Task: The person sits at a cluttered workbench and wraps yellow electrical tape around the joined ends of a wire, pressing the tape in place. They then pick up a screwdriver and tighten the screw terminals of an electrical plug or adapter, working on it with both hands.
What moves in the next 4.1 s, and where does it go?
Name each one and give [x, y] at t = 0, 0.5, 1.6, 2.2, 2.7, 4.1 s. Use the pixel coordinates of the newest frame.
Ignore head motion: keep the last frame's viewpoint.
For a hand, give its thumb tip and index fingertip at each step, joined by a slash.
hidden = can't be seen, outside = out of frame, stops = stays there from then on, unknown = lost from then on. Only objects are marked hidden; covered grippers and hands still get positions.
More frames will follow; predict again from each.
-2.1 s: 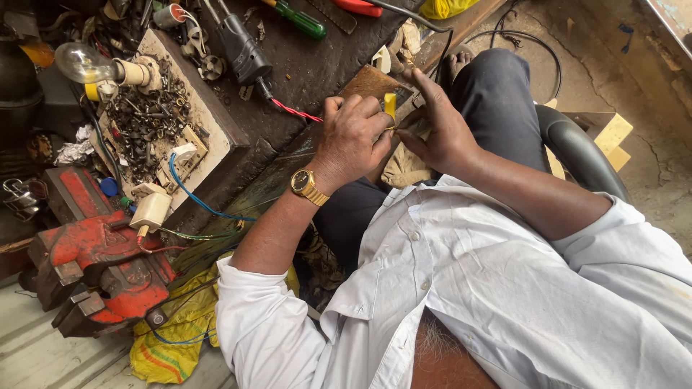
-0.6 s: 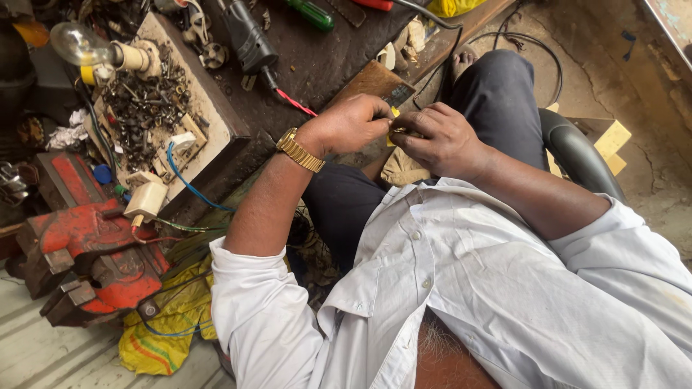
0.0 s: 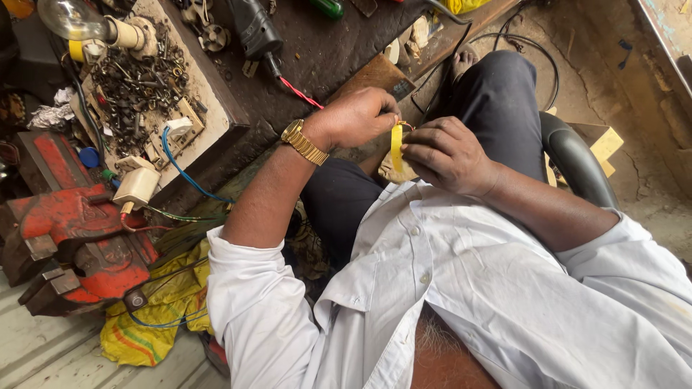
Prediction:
yellow electrical tape strip: [397, 146] [395, 140] [391, 141] [392, 143] [395, 137] [406, 99]
black electrical cable: [464, 38] [464, 38] [455, 43] [453, 42] stops
left hand: [397, 120]/[394, 119] [395, 126]/[393, 119] [392, 133]/[393, 128] [384, 134]/[389, 118] [389, 143]/[394, 108] [391, 140]/[392, 130]
right hand: [409, 156]/[405, 144] [406, 136]/[400, 122] [402, 147]/[393, 142] [402, 145]/[402, 138] [401, 135]/[400, 121] [399, 114]/[396, 111]

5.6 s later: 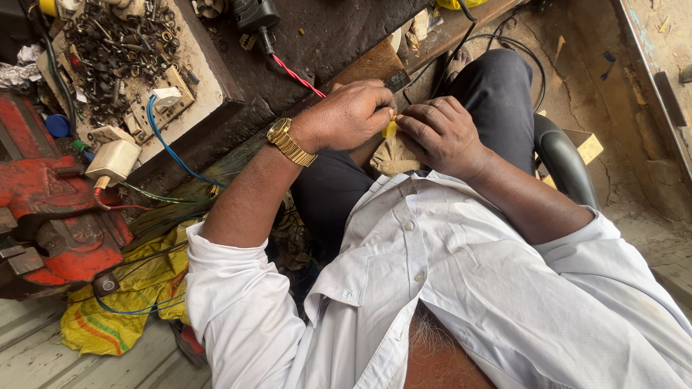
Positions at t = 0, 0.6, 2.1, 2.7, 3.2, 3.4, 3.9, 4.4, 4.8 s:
yellow electrical tape strip: [390, 129] [390, 126] [403, 105] [397, 80] [390, 114] [393, 111] [390, 106] [387, 131] [385, 133]
black electrical cable: [465, 38] [465, 39] [465, 38] [461, 37] [458, 38] [462, 33] [463, 38] [454, 43] [452, 44]
left hand: [391, 114]/[386, 115] [390, 113]/[386, 114] [397, 125]/[396, 106] [391, 116]/[396, 107] [390, 116]/[387, 107] [389, 115]/[385, 109] [381, 126]/[383, 118] stops
right hand: [398, 137]/[399, 118] [399, 136]/[394, 128] [409, 97]/[407, 100] [400, 92]/[398, 98] [395, 126]/[403, 80] [401, 121]/[406, 79] [398, 127]/[394, 112] [393, 147]/[394, 127] [394, 139]/[387, 130]

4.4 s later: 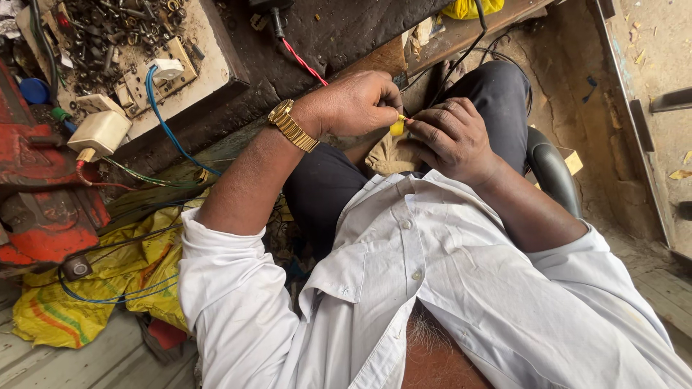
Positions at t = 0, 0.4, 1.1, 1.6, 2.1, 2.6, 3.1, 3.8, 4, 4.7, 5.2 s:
yellow electrical tape strip: [398, 126] [396, 129] [405, 123] [407, 115] [406, 120] [403, 124] [400, 116] [407, 116] [401, 125] [403, 123] [396, 134]
black electrical cable: [476, 43] [474, 44] [472, 40] [468, 41] [469, 38] [464, 40] [464, 41] stops
left hand: [394, 117]/[392, 111] [394, 122]/[392, 115] [393, 125]/[391, 113] [399, 128]/[388, 120] [400, 127]/[401, 120] [403, 119]/[394, 115] [394, 137]/[388, 126] [398, 119]/[392, 119] [399, 117]/[393, 117] [401, 114]/[398, 113] [396, 119]/[395, 115]
right hand: [403, 143]/[407, 122] [404, 135]/[400, 125] [412, 120]/[413, 113] [411, 112]/[409, 109] [409, 100]/[409, 104] [408, 112]/[402, 99] [407, 131]/[407, 108] [404, 132]/[407, 119] [399, 136]/[406, 121] [404, 129]/[407, 124] [405, 134]/[400, 120]

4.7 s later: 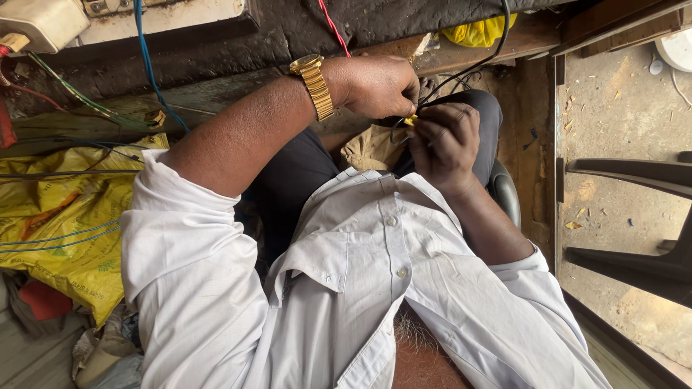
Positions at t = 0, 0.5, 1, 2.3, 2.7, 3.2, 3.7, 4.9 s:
yellow electrical tape strip: [410, 120] [400, 130] [407, 127] [406, 113] [404, 115] [400, 122] [404, 125] [407, 122]
black electrical cable: [491, 56] [490, 55] [492, 56] [489, 60] [486, 66] [494, 65] [498, 72] [501, 68]
left hand: [410, 111]/[403, 109] [403, 114]/[400, 111] [401, 104]/[411, 99] [408, 122]/[407, 110] [398, 122]/[397, 111] [391, 121]/[390, 116] [397, 119]/[395, 112] [400, 115]/[396, 111]
right hand: [413, 126]/[419, 122] [408, 132]/[413, 116] [409, 125]/[418, 118] [419, 110]/[413, 98] [406, 129]/[423, 96] [404, 138]/[408, 122] [410, 135]/[415, 122] [414, 135]/[420, 123]

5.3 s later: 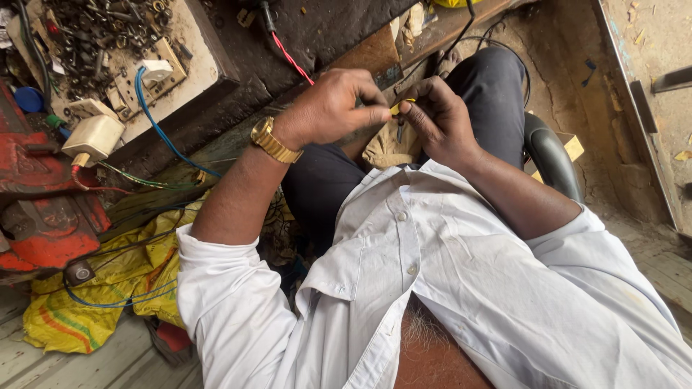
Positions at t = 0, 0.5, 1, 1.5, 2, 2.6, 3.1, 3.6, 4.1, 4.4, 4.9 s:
yellow electrical tape strip: [399, 107] [395, 102] [393, 93] [379, 115] [390, 109] [390, 117] [399, 99] [388, 103] [385, 114] [382, 118] [379, 118]
left hand: [386, 116]/[380, 109] [388, 110]/[380, 112] [386, 107]/[390, 91] [380, 125]/[373, 118] [384, 113]/[386, 109] [386, 116]/[388, 108] [392, 115]/[385, 105] [387, 118]/[390, 103] [384, 120]/[376, 111] [374, 127]/[374, 120] [374, 116]/[379, 113]
right hand: [404, 107]/[408, 101] [393, 104]/[393, 103] [395, 105]/[393, 89] [393, 120]/[398, 87] [393, 123]/[388, 117] [401, 120]/[404, 118] [403, 101]/[418, 87] [397, 102]/[402, 89] [390, 123]/[399, 87] [389, 127]/[386, 118] [385, 131]/[378, 125]

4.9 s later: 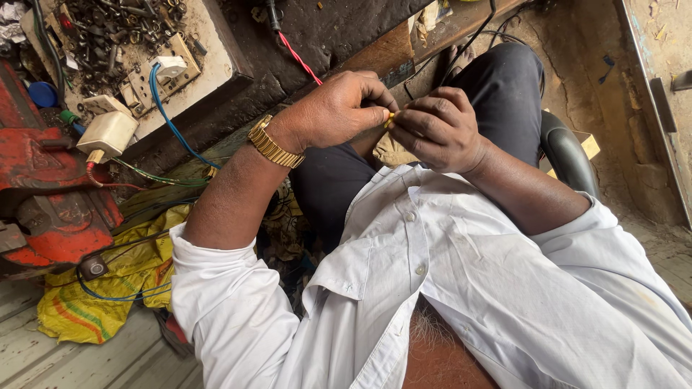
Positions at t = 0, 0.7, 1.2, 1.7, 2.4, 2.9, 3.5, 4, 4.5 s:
yellow electrical tape strip: [390, 119] [397, 106] [395, 112] [400, 115] [393, 123] [393, 121] [400, 120] hidden hidden
red twisted wire with black plug: [298, 58] [296, 56] [301, 58] [297, 57] [298, 56] [296, 56] [305, 63] [297, 67] [281, 72]
black electrical cable: [480, 29] [479, 29] [477, 28] [476, 28] [478, 30] [479, 29] [478, 30] [481, 24] [459, 23]
left hand: [385, 117]/[390, 114] [394, 117]/[386, 107] [387, 127]/[396, 113] [396, 123]/[391, 112] [384, 125]/[387, 115] [390, 122]/[386, 115] [393, 126]/[386, 118] [379, 127]/[382, 111] [369, 137]/[368, 127]
right hand: [396, 132]/[389, 126] [404, 109]/[422, 89] [405, 110]/[404, 100] [405, 110]/[408, 99] [399, 127]/[406, 117] [398, 122]/[403, 112] [401, 128]/[402, 119] [396, 125]/[394, 113] [386, 135]/[384, 124]

